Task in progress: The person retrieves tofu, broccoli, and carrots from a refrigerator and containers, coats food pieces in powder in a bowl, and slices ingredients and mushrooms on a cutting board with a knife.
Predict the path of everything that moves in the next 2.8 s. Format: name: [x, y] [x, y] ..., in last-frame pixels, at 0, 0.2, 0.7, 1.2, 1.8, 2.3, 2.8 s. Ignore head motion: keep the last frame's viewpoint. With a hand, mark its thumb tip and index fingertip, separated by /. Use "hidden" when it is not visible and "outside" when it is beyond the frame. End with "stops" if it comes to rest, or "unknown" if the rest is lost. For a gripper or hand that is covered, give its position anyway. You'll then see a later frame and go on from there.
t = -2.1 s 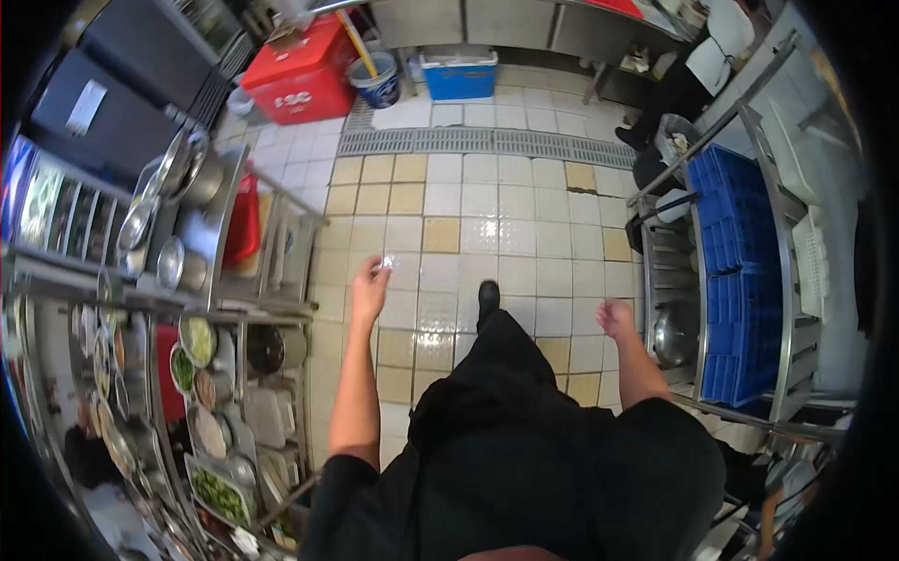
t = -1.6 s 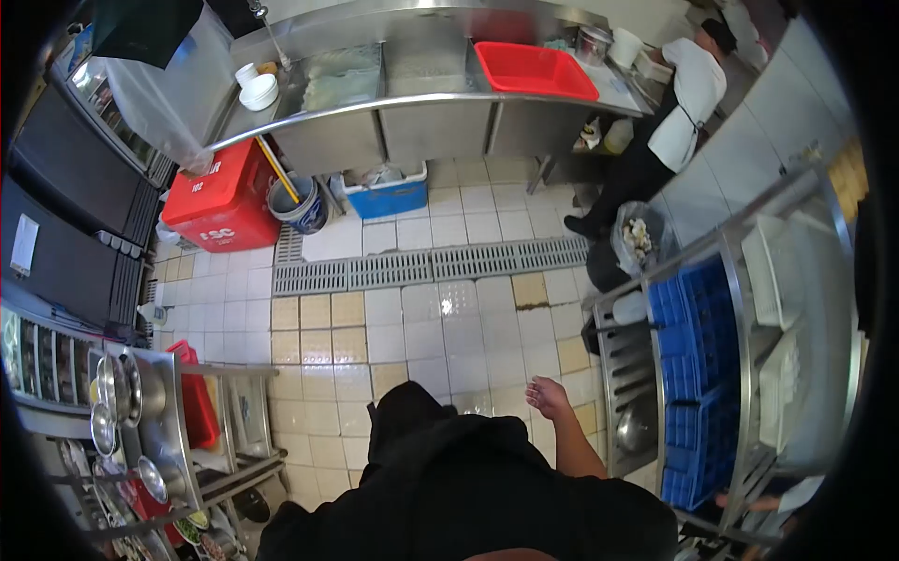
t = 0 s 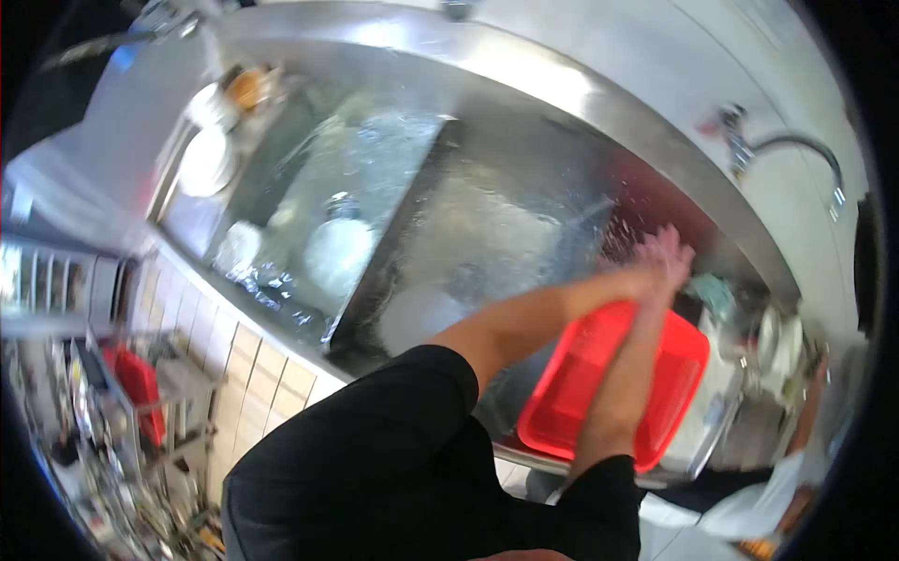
left hand: [668, 281]/[670, 264] [522, 272]/[528, 247] [302, 281]/[315, 279] [146, 338]/[148, 335] [83, 359]/[84, 358] [44, 312]/[44, 311] [36, 320]/[37, 321]
right hand: [687, 246]/[669, 230] [667, 252]/[659, 239] [369, 292]/[358, 289] [169, 280]/[175, 287] [95, 289]/[96, 289] [131, 253]/[131, 253] [79, 230]/[81, 231]

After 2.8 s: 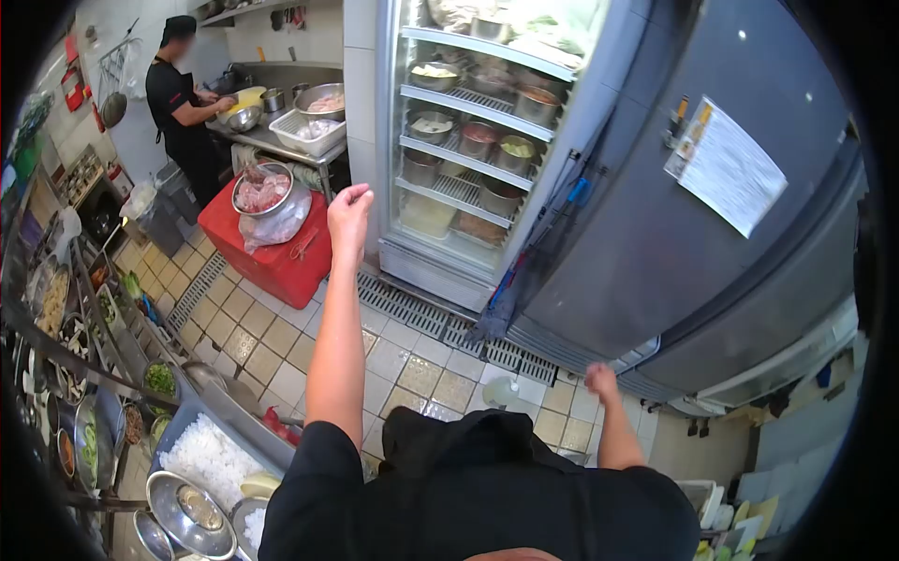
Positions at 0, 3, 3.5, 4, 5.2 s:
glass refrigerator door: [473, 133] hidden [570, 166] stops

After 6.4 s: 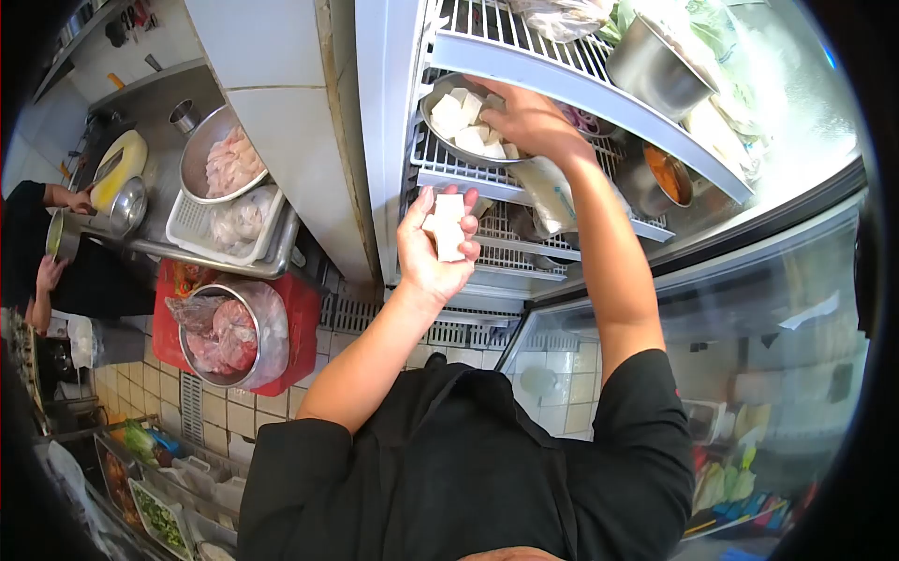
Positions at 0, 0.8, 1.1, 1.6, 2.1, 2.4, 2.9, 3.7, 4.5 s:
white plastic food packet: [548, 194] [548, 194] [548, 194] [548, 194] [548, 194] [548, 194] [548, 194] [548, 194] [591, 200]
handful of white tofu cubes: [447, 227] [461, 241] [449, 237] [461, 237] [520, 267] [518, 285] [518, 294] [515, 302] [471, 296]
left hand: [425, 191]/[451, 191] [445, 200]/[474, 204] [423, 200]/[459, 197] [434, 200]/[479, 191] [493, 228]/[528, 225] [494, 247]/[526, 247] [498, 258]/[527, 261] [493, 269]/[520, 271] [454, 263]/[480, 267]
right hand: [492, 112]/[488, 94] [498, 210]/[491, 188] [457, 120]/[449, 104] [516, 213]/[517, 181] [672, 179]/[669, 169] [668, 168]/[673, 149] [685, 164]/[692, 150] [671, 149]/[669, 139] [606, 224]/[571, 241]

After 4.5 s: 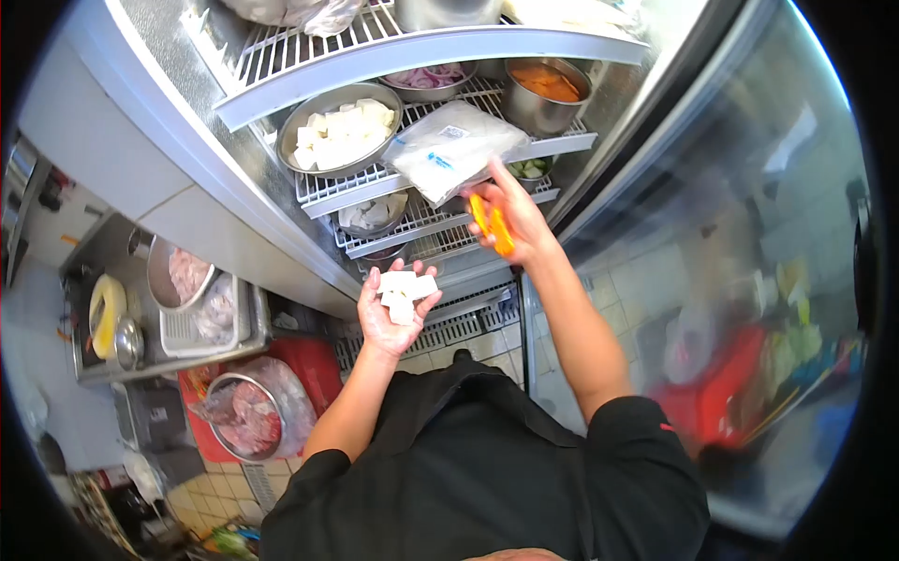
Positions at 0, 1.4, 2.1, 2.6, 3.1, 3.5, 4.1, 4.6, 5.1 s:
glass refrigerator door: [688, 252] [688, 252] [553, 286] [496, 251] [447, 222] stops
white plastic food packet: [454, 150] [630, 498] [663, 430] [708, 507] [674, 559] outside outside outside hidden
handful of white tofu cubes: [403, 293] [529, 548] [653, 466] [754, 451] [730, 525] outside hidden hidden hidden
handful of orange carrot slices: [492, 224] [607, 528] [651, 462] [692, 509] [673, 551] outside outside outside outside
left hand: [373, 271]/[399, 264] [551, 528]/[562, 545] [667, 445]/[683, 452] [768, 444]/[764, 456] [737, 526]/[731, 534] outside unknown
right hand: [498, 162]/[471, 196] [623, 509]/[620, 499] [661, 442]/[655, 431] [703, 508]/[701, 503] [676, 556]/[676, 552] outside outside outside unknown

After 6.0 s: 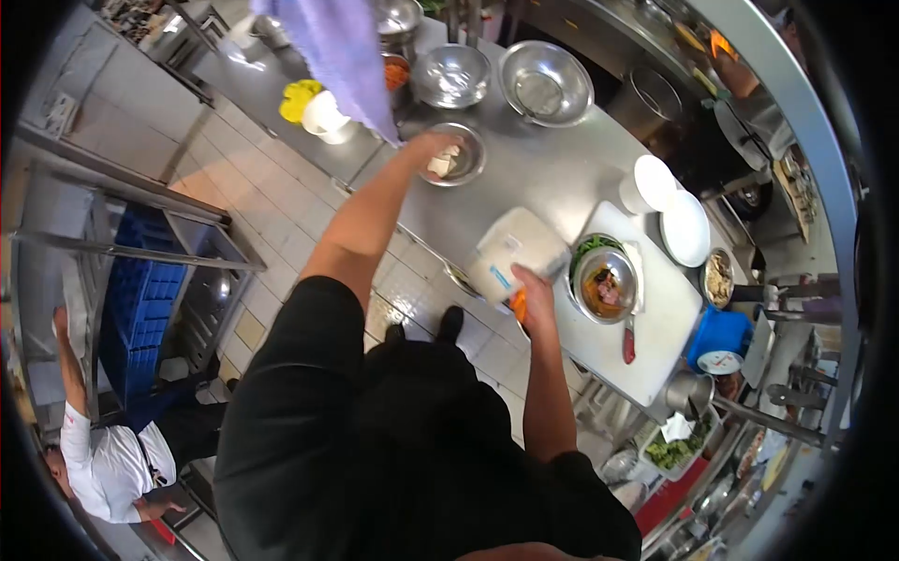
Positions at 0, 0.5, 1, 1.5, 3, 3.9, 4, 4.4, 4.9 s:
white plastic food packet: [517, 254] [511, 231] stops
handful of white tofu cubes: [444, 160] [452, 158] [452, 158] [452, 158] [231, 111] [227, 40] stops
handful of orange carrot slices: [518, 303] [512, 292] [505, 281] [478, 278] hidden hidden hidden hidden [263, 300]
small shallow steel dish: [451, 154] [451, 154] [451, 154] [453, 160] [234, 112] [230, 43] stops
steel mixing bowl: [451, 76] [451, 76] [451, 76] [451, 76] hidden [217, 92] [224, 101] [242, 174] [300, 264]
white paper tub: [251, 35] [251, 35] [251, 35] [251, 35] [251, 35] [251, 35] [251, 35] [242, 57] [309, 58]
left hand: [461, 145]/[457, 149] [421, 148]/[411, 147] [420, 149]/[413, 149] [423, 154]/[416, 144] [208, 111]/[214, 112] [217, 45]/[220, 52] [223, 37]/[226, 47] [228, 60]/[234, 56] [293, 57]/[297, 60]
right hand: [517, 269]/[513, 272] [521, 247]/[528, 257] [533, 254]/[515, 253] [506, 250]/[492, 248] [483, 140]/[484, 150] [217, 104]/[214, 100] [221, 117]/[218, 115] [230, 200]/[227, 199] [282, 296]/[283, 296]

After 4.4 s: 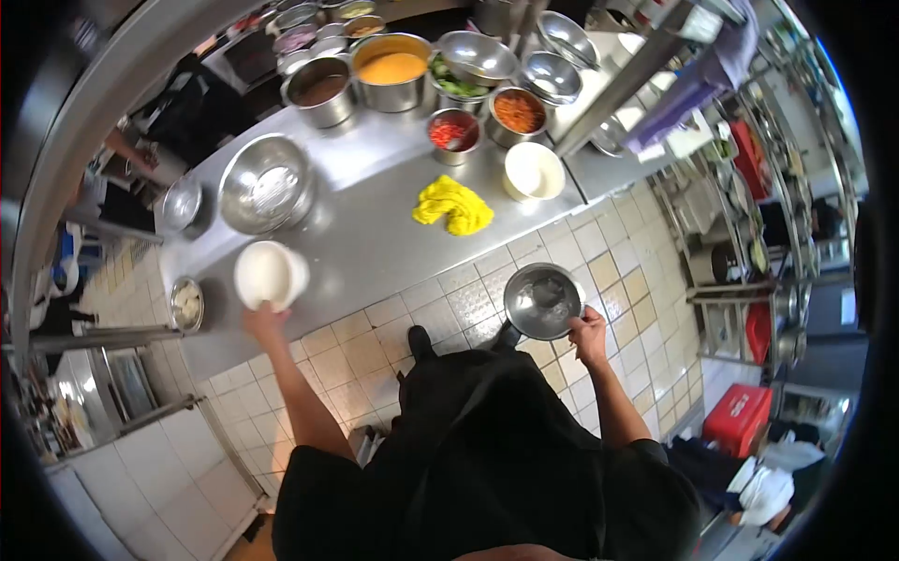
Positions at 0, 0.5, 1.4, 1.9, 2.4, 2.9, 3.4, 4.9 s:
handful of orange carrot slices: hidden [660, 304] [730, 265] [754, 196] [742, 184] [732, 175] hidden hidden
steel mixing bowl: [542, 300] [658, 257] [762, 144] [744, 159] [741, 159] [726, 156] [724, 164] [725, 153]
white paper tub: [270, 275] [373, 178] hidden hidden hidden hidden hidden hidden
left hand: [265, 295]/[256, 287] [375, 187]/[367, 192] [744, 139]/[751, 134] [738, 169]/[736, 170] [738, 173]/[743, 176] [726, 170]/[727, 171] [722, 172]/[720, 176] [720, 161]/[721, 167]
right hand: [570, 320]/[572, 322] [663, 284]/[663, 283] [734, 251]/[732, 254] [757, 184]/[754, 186] [751, 173]/[747, 173] [732, 153]/[732, 153] [718, 151]/[719, 144] [714, 130]/[716, 124]

